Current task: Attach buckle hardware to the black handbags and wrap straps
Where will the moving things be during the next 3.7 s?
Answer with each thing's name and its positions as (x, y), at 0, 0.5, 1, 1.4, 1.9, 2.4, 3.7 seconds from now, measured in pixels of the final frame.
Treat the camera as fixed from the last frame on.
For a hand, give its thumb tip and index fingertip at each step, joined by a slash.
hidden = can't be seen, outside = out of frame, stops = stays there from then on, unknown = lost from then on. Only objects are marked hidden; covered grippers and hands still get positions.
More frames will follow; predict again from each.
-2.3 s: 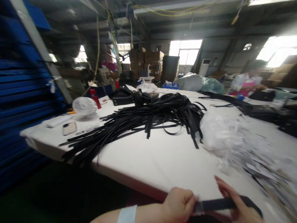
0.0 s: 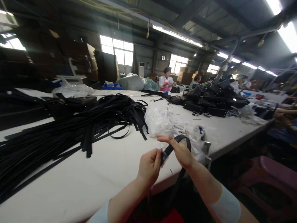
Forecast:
black strap: (179, 139) (164, 121) (155, 117) (150, 101) (150, 110) (143, 126) (212, 195)
clear plastic sleeve: (162, 160) (149, 170) (145, 169) (139, 166) (138, 164) (130, 177) (199, 202)
left hand: (160, 149)/(160, 163) (157, 124)/(158, 134) (147, 125)/(150, 136) (141, 117)/(144, 128) (142, 115)/(143, 129) (139, 117)/(141, 130) (163, 218)/outside

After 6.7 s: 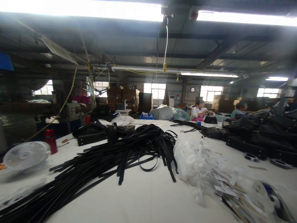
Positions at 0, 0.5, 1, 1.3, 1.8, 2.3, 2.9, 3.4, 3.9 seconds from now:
black strap: hidden outside outside outside (185, 206) outside (175, 204) outside outside
clear plastic sleeve: hidden outside outside outside (186, 205) outside (177, 203) outside outside

